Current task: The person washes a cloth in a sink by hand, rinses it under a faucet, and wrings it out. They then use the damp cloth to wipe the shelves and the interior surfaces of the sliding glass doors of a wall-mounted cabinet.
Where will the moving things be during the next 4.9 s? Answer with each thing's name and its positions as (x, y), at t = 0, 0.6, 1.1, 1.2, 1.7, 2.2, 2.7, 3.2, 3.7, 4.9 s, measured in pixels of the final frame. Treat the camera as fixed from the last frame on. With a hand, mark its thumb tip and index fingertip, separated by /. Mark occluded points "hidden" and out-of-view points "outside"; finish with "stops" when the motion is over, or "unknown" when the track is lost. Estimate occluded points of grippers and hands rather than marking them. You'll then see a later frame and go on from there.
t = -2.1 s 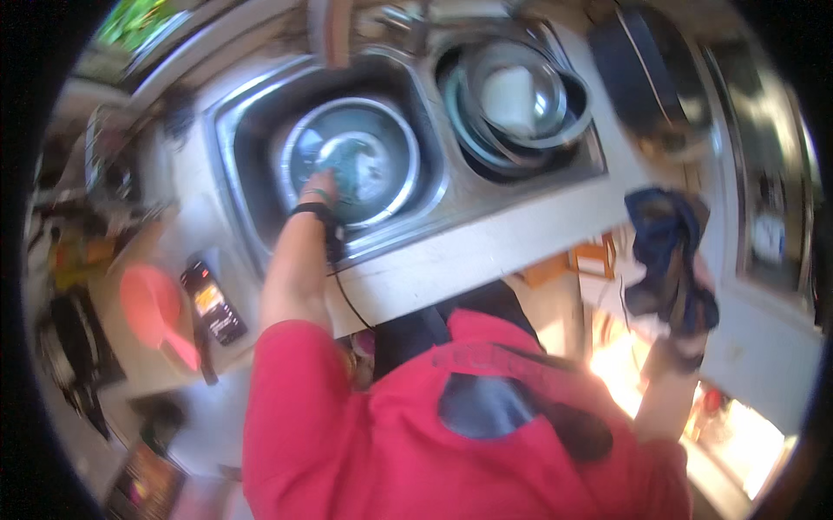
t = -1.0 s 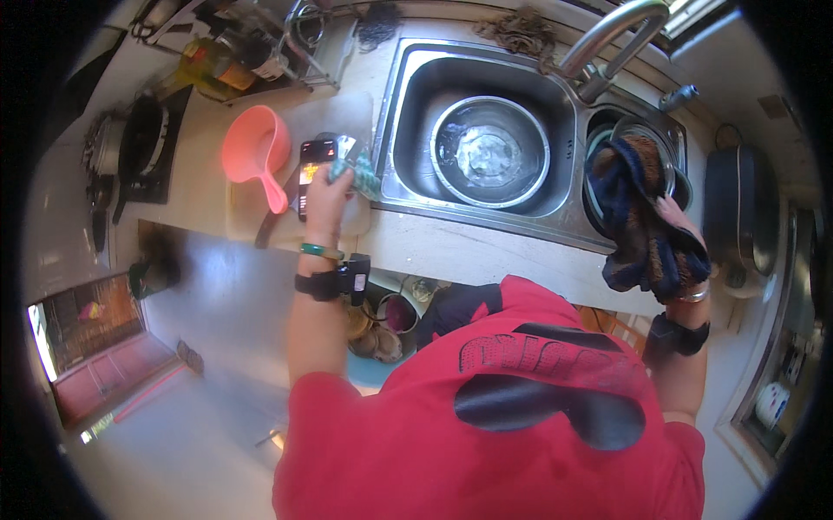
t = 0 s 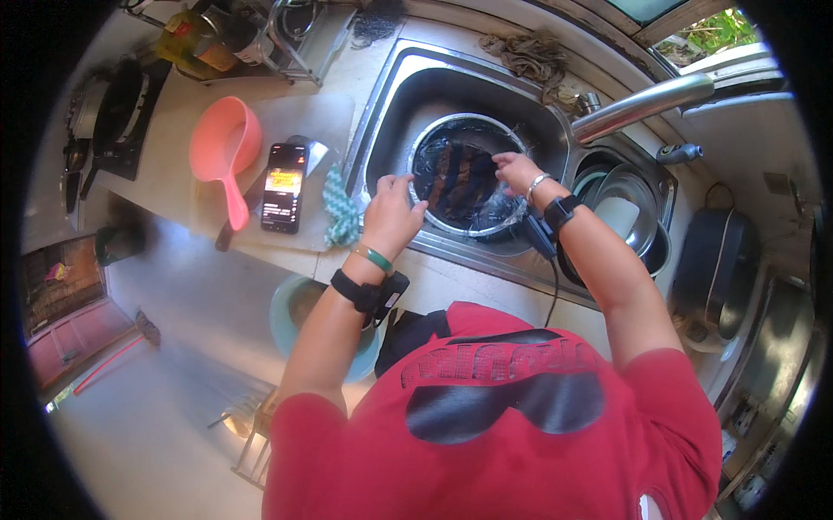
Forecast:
navy and brown plaid cloth: (461, 179) (469, 174) (465, 175) (468, 179) (501, 179) (471, 189) (470, 191) (490, 179) (478, 187) (516, 162)
left hand: (424, 205)/(410, 178) (454, 163)/(440, 165) (457, 157)/(477, 162) (464, 157)/(485, 164) (488, 159)/(483, 167) (450, 151)/(437, 145) (461, 161)/(446, 168) (481, 153)/(502, 160) (466, 168)/(472, 179) (456, 139)/(481, 153)
right hand: (499, 175)/(491, 161) (490, 180)/(496, 162) (456, 180)/(465, 138) (458, 178)/(474, 156) (509, 168)/(525, 162) (490, 181)/(505, 170) (486, 167)/(483, 167) (496, 165)/(498, 140) (482, 157)/(488, 162) (546, 146)/(520, 133)

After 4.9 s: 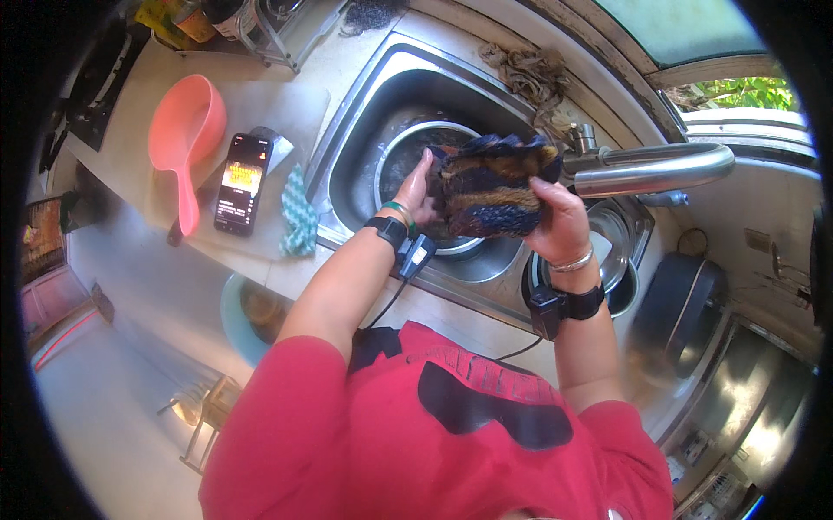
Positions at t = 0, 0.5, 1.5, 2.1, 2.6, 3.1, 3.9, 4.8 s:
navy and brown plaid cloth: (495, 186) (465, 203) (430, 196) (463, 202) (469, 185) (446, 185) (499, 204) (464, 197)
left hand: (433, 150)/(456, 167) (453, 158)/(486, 177) (423, 183)/(404, 169) (454, 183)/(451, 180) (403, 181)/(402, 166) (412, 195)/(406, 183) (444, 153)/(494, 175) (457, 181)/(452, 197)
right hand: (532, 180)/(507, 160) (455, 206)/(477, 173) (444, 210)/(448, 188) (484, 182)/(475, 176) (543, 185)/(547, 175) (446, 239)/(427, 216) (554, 213)/(534, 188) (473, 170)/(481, 168)

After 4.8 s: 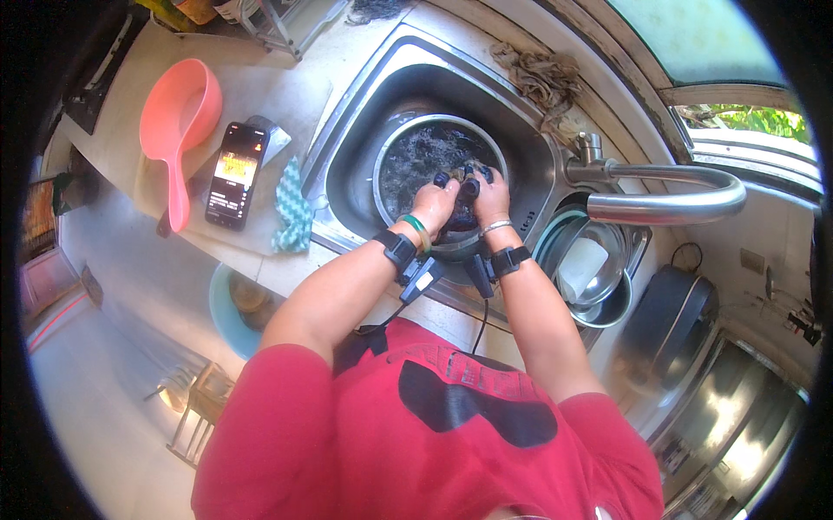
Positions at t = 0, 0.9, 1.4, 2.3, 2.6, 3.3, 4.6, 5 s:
navy and brown plaid cloth: (462, 198) (524, 206) (551, 222) (563, 230) (498, 206) (482, 213) (475, 181) (476, 186)
wide stainless steel basin: (440, 178) (442, 176) (415, 146) (445, 187) (431, 172) stops
chrome faucet handle: (588, 147) (588, 147) (588, 147) (588, 147) (588, 147) (570, 127) (591, 143) (591, 143)
left hand: (456, 181)/(450, 196) (395, 160)/(396, 139) (389, 136)/(419, 99) (402, 181)/(381, 154) (481, 167)/(491, 201) (483, 182)/(503, 195) (457, 157)/(469, 165) (464, 167)/(455, 162)
right hand: (473, 170)/(481, 168) (552, 206)/(552, 196) (584, 219)/(585, 209) (601, 229)/(603, 211) (512, 218)/(518, 189) (564, 109)/(554, 110) (458, 200)/(484, 171) (489, 152)/(474, 164)

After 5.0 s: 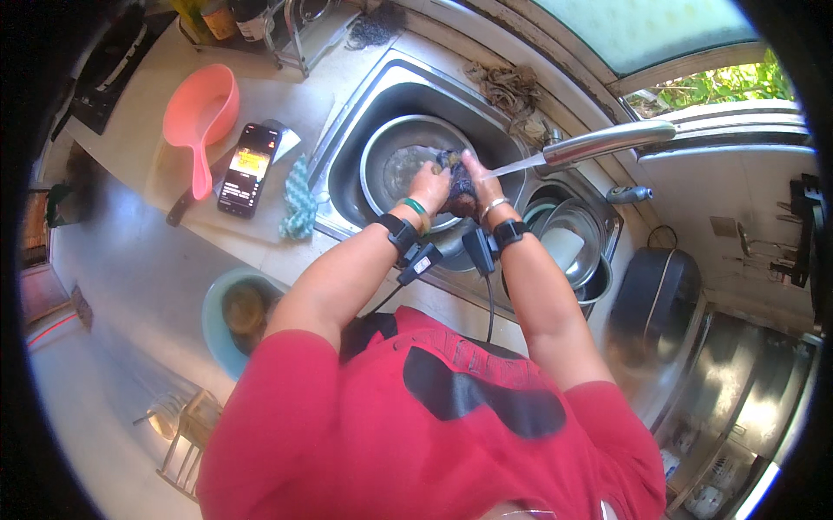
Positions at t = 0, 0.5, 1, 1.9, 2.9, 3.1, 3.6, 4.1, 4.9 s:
navy and brown plaid cloth: (457, 186) (451, 191) (464, 187) (459, 199) (468, 206) (468, 204) (455, 183) (448, 197) (461, 186)
left hand: (445, 170)/(437, 167) (425, 155)/(413, 144) (436, 158)/(435, 183) (450, 168)/(459, 175) (456, 194)/(463, 184) (460, 188)/(464, 169) (424, 157)/(414, 153) (439, 161)/(444, 172) (447, 159)/(461, 171)
right hand: (466, 155)/(453, 168) (489, 185)/(477, 189) (486, 175)/(470, 172) (457, 170)/(455, 179) (494, 195)/(486, 192) (489, 182)/(483, 184) (500, 168)/(494, 162) (469, 179)/(458, 150) (466, 176)/(462, 161)

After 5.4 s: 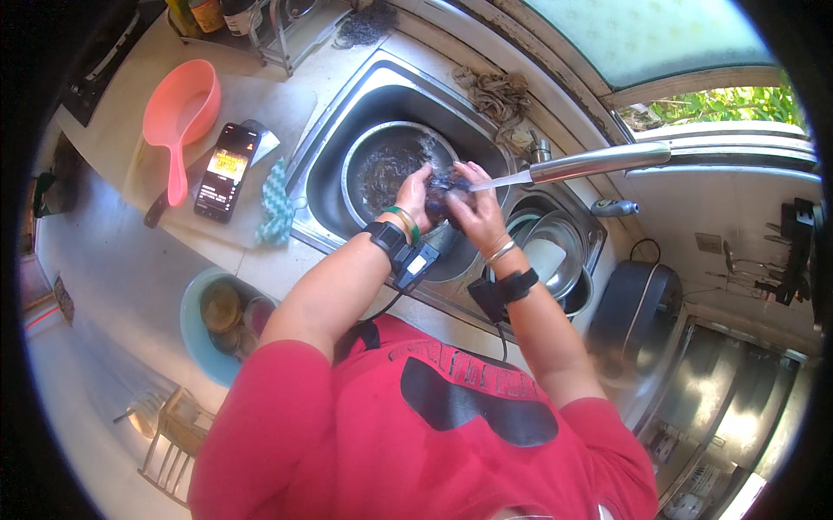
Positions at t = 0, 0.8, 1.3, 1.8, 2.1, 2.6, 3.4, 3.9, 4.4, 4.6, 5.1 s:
navy and brown plaid cloth: (445, 195) (457, 207) (457, 197) (448, 188) (443, 196) (492, 177) (500, 169) (494, 166) (477, 157) (466, 165) (452, 196)
wide stainless steel basin: (398, 177) (398, 177) (398, 177) (398, 177) (398, 177) (401, 181) (409, 149) (419, 181) (417, 191) (419, 195) (412, 193)
left hand: (430, 166)/(449, 173) (435, 168)/(433, 180) (445, 158)/(463, 173) (437, 159)/(448, 172) (431, 172)/(431, 191) (370, 172)/(360, 176) (401, 150)/(402, 145) (385, 156)/(388, 149) (370, 183)/(361, 174) (394, 176)/(372, 167) (435, 165)/(453, 173)
right hand: (450, 201)/(454, 170) (479, 182)/(460, 190) (475, 184)/(486, 166) (439, 187)/(451, 175) (447, 184)/(453, 176) (510, 148)/(516, 143) (502, 142)/(523, 136) (507, 147)/(531, 147) (498, 130)/(497, 135) (497, 138)/(477, 152) (456, 231)/(464, 175)

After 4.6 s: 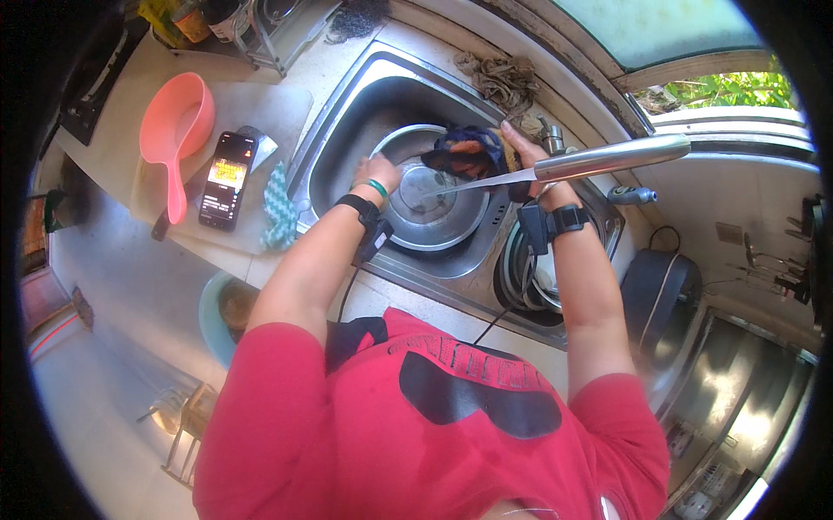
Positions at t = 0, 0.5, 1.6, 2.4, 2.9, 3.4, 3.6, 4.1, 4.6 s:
navy and brown plaid cloth: (474, 155) (460, 190) (464, 181) (464, 177) (467, 204) (462, 204) (456, 188) (473, 187) (456, 180)
left hand: (401, 169)/(378, 160) (441, 156)/(461, 164) (463, 198)/(471, 195) (447, 150)/(480, 165) (455, 159)/(455, 175) (433, 163)/(416, 157) (405, 160)/(390, 153) (424, 154)/(439, 171) (442, 152)/(473, 169)
right hand: (504, 126)/(484, 140) (464, 227)/(470, 168) (486, 163)/(490, 157) (446, 198)/(466, 158) (468, 156)/(467, 163) (484, 231)/(487, 200) (495, 192)/(488, 186) (522, 170)/(494, 162) (434, 196)/(455, 175)

